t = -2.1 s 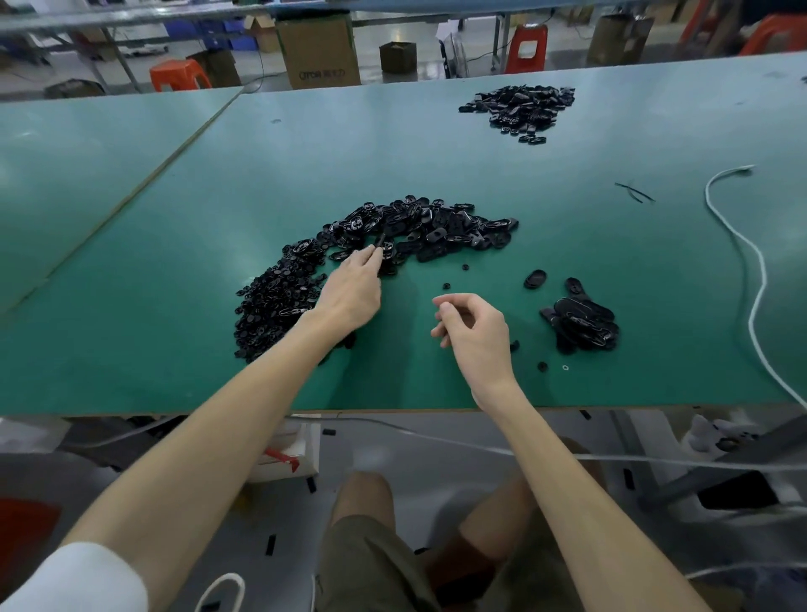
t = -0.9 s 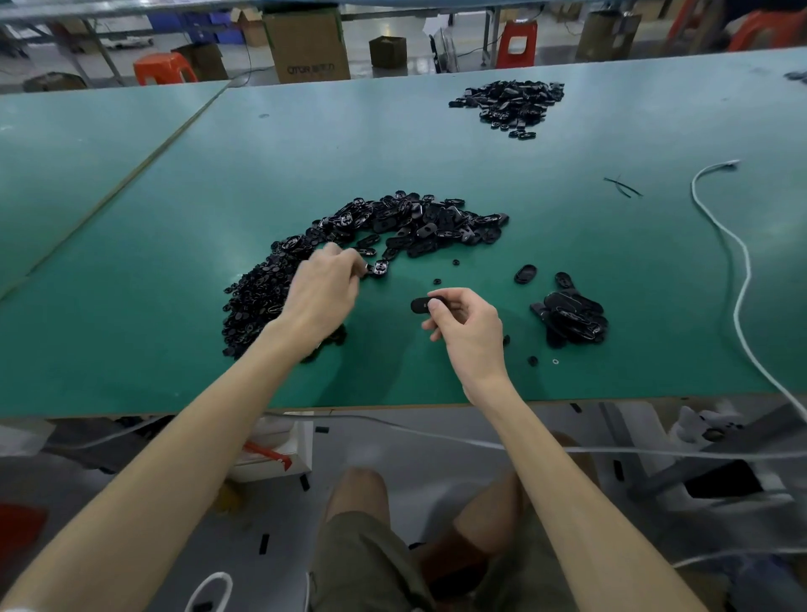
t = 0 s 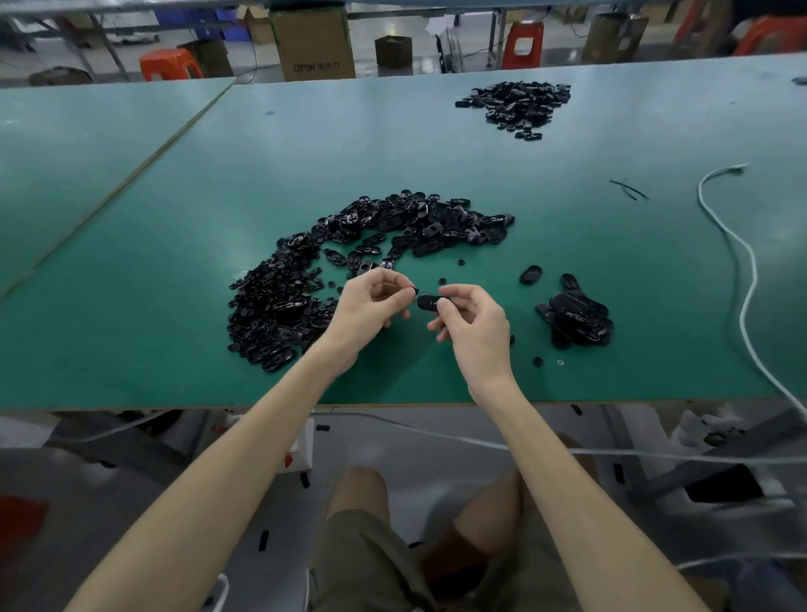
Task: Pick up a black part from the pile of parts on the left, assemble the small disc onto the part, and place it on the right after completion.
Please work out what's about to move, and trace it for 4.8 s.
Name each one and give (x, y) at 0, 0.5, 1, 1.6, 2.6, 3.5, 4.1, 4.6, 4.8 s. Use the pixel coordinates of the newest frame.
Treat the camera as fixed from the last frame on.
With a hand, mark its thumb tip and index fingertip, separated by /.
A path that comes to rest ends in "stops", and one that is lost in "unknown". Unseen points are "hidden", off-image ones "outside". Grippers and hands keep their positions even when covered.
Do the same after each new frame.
right hand: (446, 304)/(443, 296) (447, 305)/(440, 295) (429, 307)/(435, 303) (442, 301)/(442, 300) (434, 305)/(431, 300) stops

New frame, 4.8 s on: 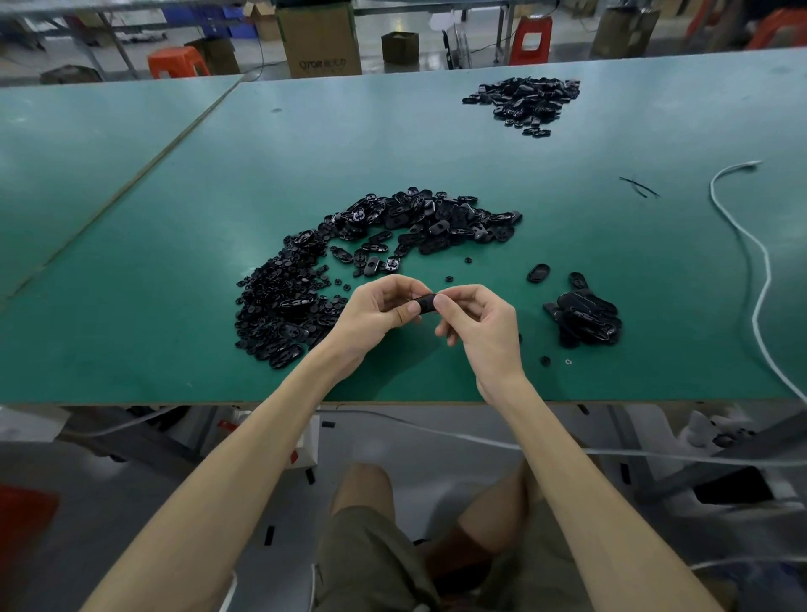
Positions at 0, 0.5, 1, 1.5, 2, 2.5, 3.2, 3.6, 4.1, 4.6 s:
left hand: (420, 308)/(426, 297) (418, 307)/(426, 296) (427, 305)/(428, 297) (426, 307)/(429, 298) (424, 306)/(427, 298) (422, 306)/(421, 294) (423, 299)/(419, 292) (417, 291)/(417, 290) (426, 306)/(424, 300) (427, 309)/(430, 296)
right hand: (438, 301)/(442, 302) (441, 300)/(442, 301) (439, 301)/(442, 305) (440, 300)/(443, 303) (435, 304)/(442, 306) (430, 307)/(437, 306) (428, 310)/(436, 305) (423, 307)/(428, 310) (434, 300)/(433, 303) (442, 306)/(440, 303)

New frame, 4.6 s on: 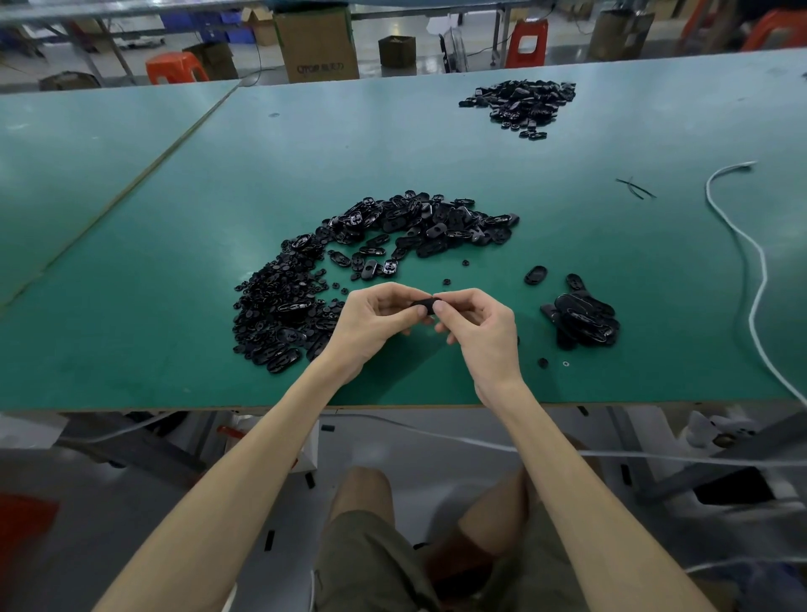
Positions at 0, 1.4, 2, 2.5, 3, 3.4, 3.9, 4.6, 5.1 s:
black oval plastic part: (427, 305) (428, 310) (575, 288) hidden hidden hidden hidden hidden hidden
black oval plastic part: (388, 269) (388, 269) (388, 269) (388, 269) (399, 265) (427, 302) (427, 305) (439, 302) (438, 300)
left hand: (424, 312)/(427, 299) (422, 317)/(423, 307) (556, 292)/(572, 287) (441, 261)/(464, 252) (393, 260)/(390, 262) (418, 295)/(423, 303) (341, 287)/(335, 287) (424, 288)/(429, 297) (427, 303)/(426, 302)
right hand: (439, 309)/(437, 305) (437, 313)/(439, 311) (485, 300)/(473, 296) (468, 300)/(460, 300) (465, 298)/(456, 296) (441, 303)/(442, 306) (442, 306)/(443, 304) (449, 304)/(452, 298) (449, 303)/(452, 297)

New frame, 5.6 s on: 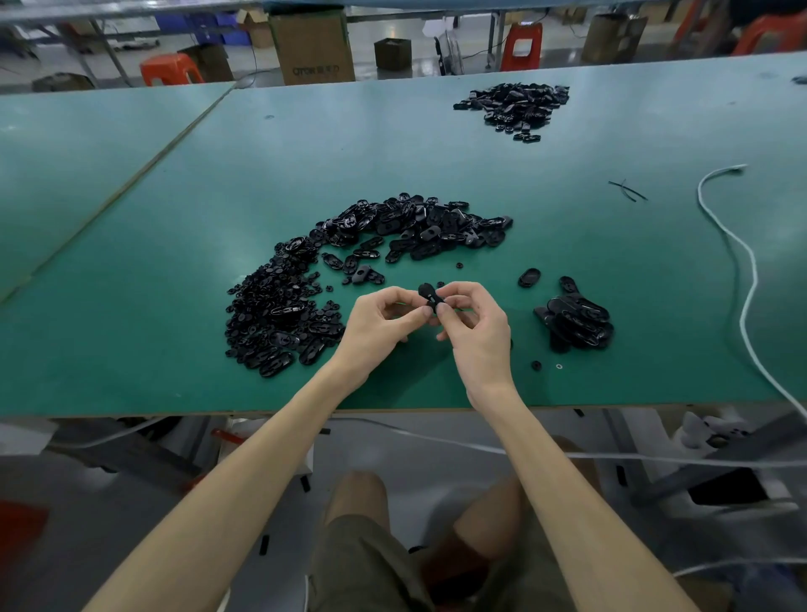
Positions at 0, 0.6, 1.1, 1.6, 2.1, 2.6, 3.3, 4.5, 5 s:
black oval plastic part: (431, 298) (429, 297) (429, 303) (431, 304) (432, 304) (430, 307) (424, 312) (429, 314) (565, 289)
left hand: (428, 310)/(427, 307) (420, 300)/(416, 296) (417, 301)/(423, 293) (419, 304)/(424, 296) (425, 308)/(424, 300) (424, 310)/(428, 298) (429, 317)/(420, 311) (425, 319)/(422, 309) (550, 292)/(550, 280)
right hand: (442, 308)/(439, 299) (439, 304)/(437, 309) (437, 305)/(439, 313) (444, 300)/(443, 308) (446, 298)/(446, 307) (433, 306)/(447, 300) (429, 307)/(438, 308) (441, 302)/(438, 305) (470, 298)/(459, 289)

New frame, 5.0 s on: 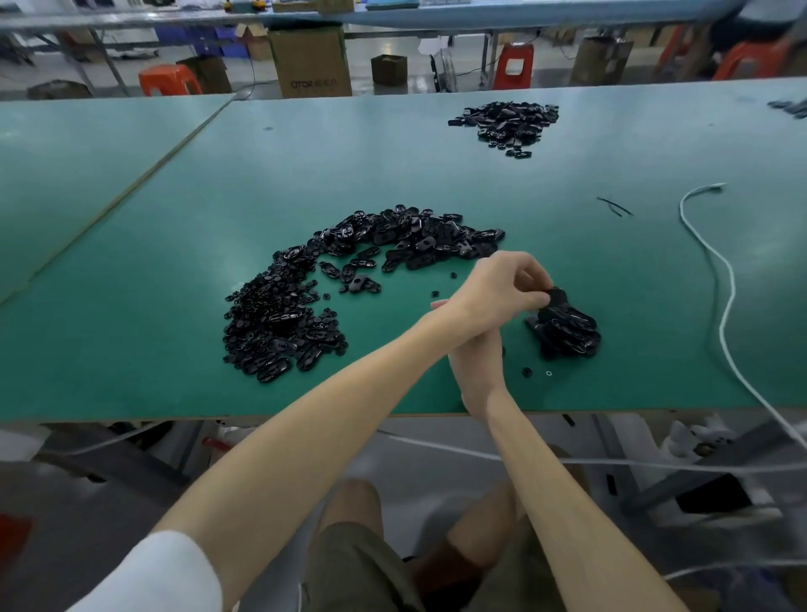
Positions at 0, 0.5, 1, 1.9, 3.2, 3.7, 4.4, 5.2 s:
black oval plastic part: (555, 298) (608, 332) stops
black oval plastic part: (357, 285) (363, 283) (370, 282) (425, 312) (429, 310) (427, 312) (425, 313) (421, 315)
left hand: (540, 300)/(540, 289) (369, 270)/(365, 264) (365, 287)/(361, 281) (339, 287)/(335, 287) (417, 307)/(415, 316) (418, 306)/(415, 313) (416, 307)/(408, 302) (415, 317)/(418, 312)
right hand: (464, 306)/(453, 297) (443, 320)/(436, 312) (443, 318)/(437, 310) (438, 309)/(430, 314) (434, 317)/(438, 310) (426, 321)/(434, 315) (428, 318)/(433, 315) (431, 313)/(429, 311)

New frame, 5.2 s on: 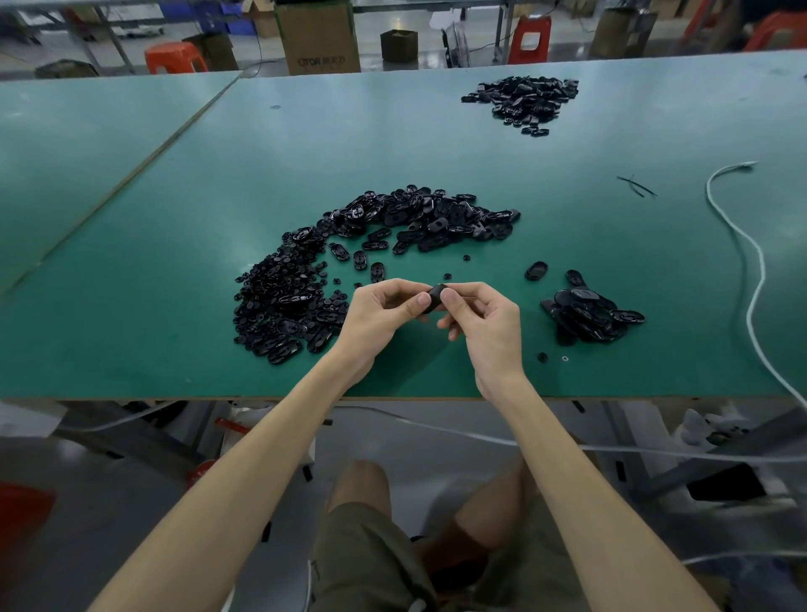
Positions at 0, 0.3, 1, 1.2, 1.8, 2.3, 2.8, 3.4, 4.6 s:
black oval plastic part: (434, 298) (436, 299) (432, 294) (429, 292) (426, 292) (430, 295) (425, 299) (431, 299) (546, 304)
left hand: (427, 300)/(430, 295) (428, 306)/(432, 295) (426, 304)/(428, 290) (421, 299)/(425, 283) (420, 294)/(428, 284) (423, 300)/(432, 286) (419, 303)/(434, 290) (424, 305)/(430, 289) (492, 256)/(513, 248)
right hand: (443, 296)/(442, 294) (448, 295)/(446, 296) (443, 295)/(443, 291) (440, 298)/(442, 294) (415, 311)/(425, 323) (440, 293)/(438, 298) (435, 297)/(435, 305) (440, 297)/(441, 305) (464, 306)/(448, 316)

